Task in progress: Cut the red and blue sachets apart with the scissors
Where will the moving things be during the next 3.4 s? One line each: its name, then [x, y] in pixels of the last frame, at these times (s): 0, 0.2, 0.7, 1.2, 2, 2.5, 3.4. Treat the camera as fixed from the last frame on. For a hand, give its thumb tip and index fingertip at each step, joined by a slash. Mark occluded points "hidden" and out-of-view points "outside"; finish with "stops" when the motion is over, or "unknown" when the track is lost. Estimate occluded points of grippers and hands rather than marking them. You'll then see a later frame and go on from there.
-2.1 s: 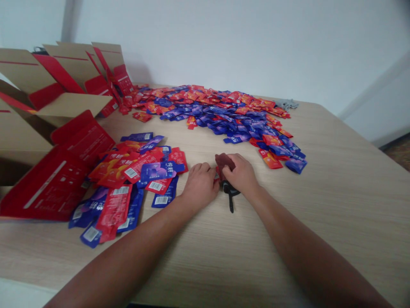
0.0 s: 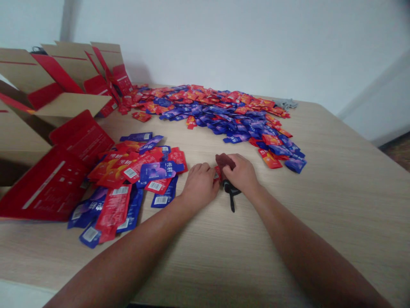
right hand: [226, 166]/[224, 162] [226, 166]/[223, 162] [229, 164]/[227, 162] [231, 163]/[230, 161] [233, 163]/[233, 161] [233, 163]/[232, 160] [231, 163]/[229, 160]

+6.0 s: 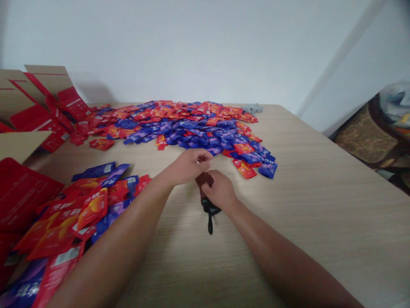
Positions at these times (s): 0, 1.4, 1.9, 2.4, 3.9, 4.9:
blue sachet: [212, 151] [208, 156] [170, 182] [195, 213] [197, 208] [199, 207]
left hand: [208, 168]/[212, 163] [199, 154]/[197, 154] [164, 183]/[163, 178] [191, 195]/[193, 184] [202, 217]/[196, 211] [202, 217]/[197, 207]
right hand: [206, 183]/[205, 180] [205, 182]/[206, 182] [208, 183]/[208, 181] [212, 185]/[209, 179] [207, 193]/[201, 183] [208, 192]/[201, 183]

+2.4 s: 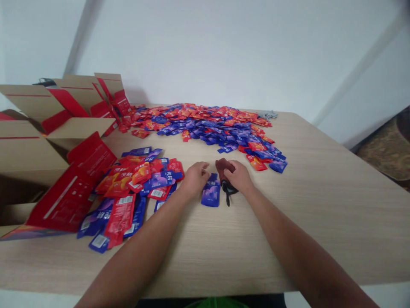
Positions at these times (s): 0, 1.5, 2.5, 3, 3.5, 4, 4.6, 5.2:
left hand: [210, 175]/[211, 168] [218, 193]/[213, 188] [218, 192]/[214, 186] stops
right hand: [227, 171]/[225, 167] [222, 176]/[218, 168] [223, 175]/[218, 168] [222, 178]/[214, 169] [222, 177]/[217, 171] [222, 177]/[215, 168] [222, 177]/[217, 171] [221, 179]/[214, 171]

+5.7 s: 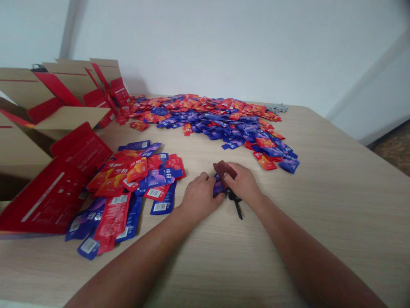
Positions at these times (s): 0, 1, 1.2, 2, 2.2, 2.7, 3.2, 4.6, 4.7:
brown leather key case with black keys: [227, 178] [230, 176] [232, 174] [237, 169] [232, 172] [230, 175] [226, 180] stops
blue sachet: [218, 186] [217, 183] [217, 181] [220, 191] [223, 192] [218, 199] [218, 196] stops
left hand: [221, 193]/[216, 185] [219, 192]/[211, 184] [216, 191]/[209, 182] [207, 188]/[218, 181] [208, 188]/[218, 170] [224, 197]/[224, 187] [221, 196]/[216, 191] [218, 194]/[215, 191] [218, 194]/[215, 191]
right hand: [226, 175]/[221, 167] [229, 172]/[226, 166] [232, 171]/[228, 163] [238, 164]/[236, 157] [232, 168]/[230, 160] [230, 172]/[227, 163] [225, 177]/[220, 171] [223, 181]/[215, 171] [223, 180]/[216, 171]

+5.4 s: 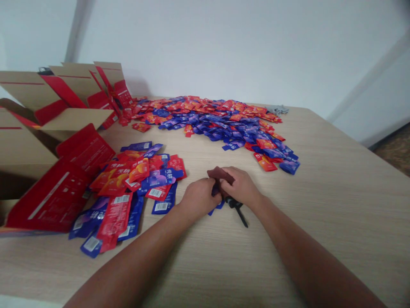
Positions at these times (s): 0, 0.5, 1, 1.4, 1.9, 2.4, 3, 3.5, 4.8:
brown leather key case with black keys: [224, 183] [227, 179] [225, 181] [230, 178] [232, 176] [236, 171] [226, 180] [229, 177] [225, 181]
blue sachet: [217, 197] [218, 194] [218, 195] [219, 192] [218, 185] [211, 177] [222, 195] [221, 192] [220, 196]
right hand: [223, 181]/[216, 172] [226, 177]/[222, 171] [225, 178]/[220, 172] [229, 174]/[227, 171] [230, 172]/[229, 169] [236, 165]/[236, 161] [225, 177]/[220, 170] [228, 173]/[225, 168] [224, 179]/[218, 171]

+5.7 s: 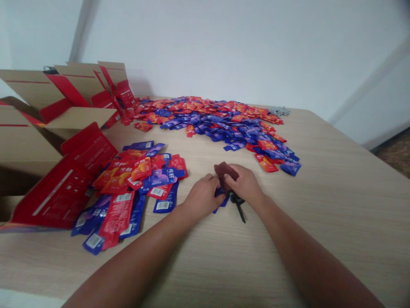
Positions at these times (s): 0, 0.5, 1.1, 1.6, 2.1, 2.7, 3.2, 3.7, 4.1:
brown leather key case with black keys: [228, 179] [230, 177] [228, 179] [232, 177] [229, 181] [235, 174] [239, 170] [226, 185] [231, 179]
blue sachet: [222, 194] [223, 193] [222, 195] [222, 192] [221, 197] [221, 199] [220, 189] [216, 187] [219, 187]
left hand: [222, 196]/[220, 191] [224, 195]/[221, 189] [224, 195]/[221, 190] [224, 196]/[223, 187] [224, 197]/[223, 188] [223, 200]/[230, 189] [211, 188]/[214, 182] [217, 189]/[214, 181] [218, 190]/[212, 183]
right hand: [227, 176]/[223, 170] [229, 174]/[226, 168] [228, 177]/[224, 171] [231, 173]/[229, 168] [227, 178]/[223, 170] [235, 171]/[234, 166] [240, 165]/[240, 163] [224, 181]/[219, 176] [230, 175]/[228, 170]

